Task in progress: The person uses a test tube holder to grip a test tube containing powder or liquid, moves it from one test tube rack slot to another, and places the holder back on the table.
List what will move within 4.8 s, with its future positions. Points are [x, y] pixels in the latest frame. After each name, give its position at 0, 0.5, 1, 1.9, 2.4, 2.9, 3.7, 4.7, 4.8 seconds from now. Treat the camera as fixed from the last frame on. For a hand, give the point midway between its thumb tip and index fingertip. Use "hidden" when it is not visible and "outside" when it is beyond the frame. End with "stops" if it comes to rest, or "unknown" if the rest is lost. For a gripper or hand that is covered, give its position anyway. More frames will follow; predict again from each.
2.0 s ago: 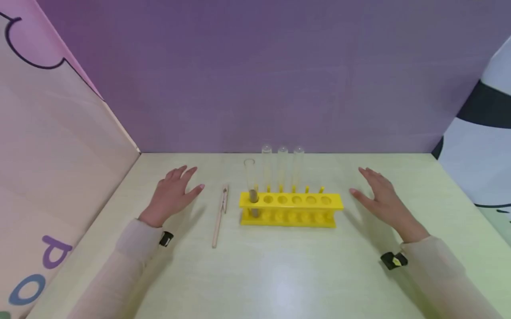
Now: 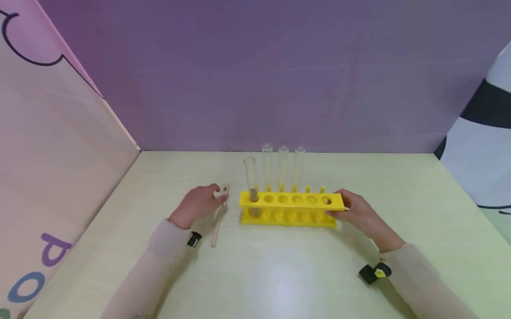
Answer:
wooden test tube holder: [221, 209] [221, 209] [223, 210] [223, 209] [224, 207] [225, 206] [228, 204] [224, 190] [224, 188]
left hand: [225, 195] [225, 203] [226, 208] [225, 213] [226, 214] [228, 213] [230, 210] [224, 200] [224, 199]

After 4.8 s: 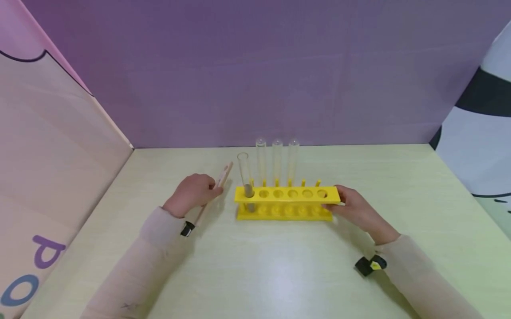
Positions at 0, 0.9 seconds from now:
wooden test tube holder: [219, 184] [215, 168]
left hand: [219, 195] [213, 180]

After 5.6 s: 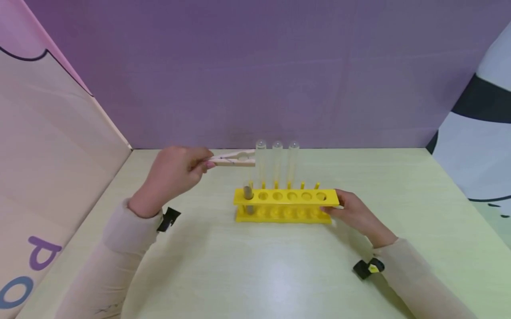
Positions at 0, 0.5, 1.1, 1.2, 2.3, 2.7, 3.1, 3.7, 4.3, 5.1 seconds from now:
wooden test tube holder: [221, 160] [221, 162] [222, 164] [222, 164] [224, 169] [225, 173] [224, 175] [226, 179] [228, 183] [229, 187]
left hand: [215, 164] [216, 166] [218, 170] [218, 170] [219, 175] [220, 178] [221, 180] [222, 184] [224, 188] [225, 192]

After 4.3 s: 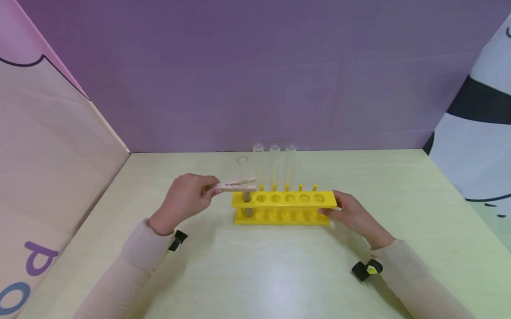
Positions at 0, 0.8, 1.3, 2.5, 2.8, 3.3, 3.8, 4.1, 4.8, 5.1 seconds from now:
wooden test tube holder: [226, 186] [227, 190] [226, 189] [226, 189] [226, 188] [223, 181] [219, 174] [217, 169] [224, 166] [230, 168]
glass test tube with gray powder: [246, 188] [246, 188] [245, 188] [245, 187] [245, 186] [244, 179] [241, 171] [240, 166] [246, 162] [251, 163]
left hand: [222, 191] [223, 195] [222, 195] [223, 194] [222, 192] [220, 186] [213, 179] [212, 174] [218, 171] [224, 173]

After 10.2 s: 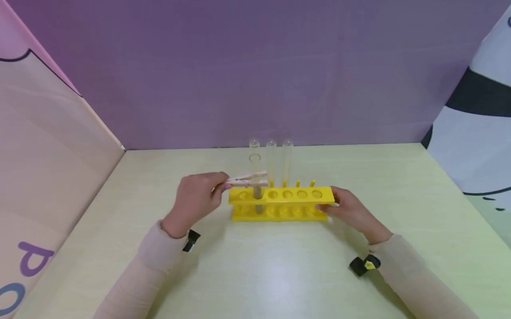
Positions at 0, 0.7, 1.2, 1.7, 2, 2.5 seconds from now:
wooden test tube holder: [237, 181] [236, 173] [234, 168] [233, 164] [232, 161] [232, 159]
left hand: [231, 185] [229, 178] [227, 173] [226, 169] [224, 167] [223, 165]

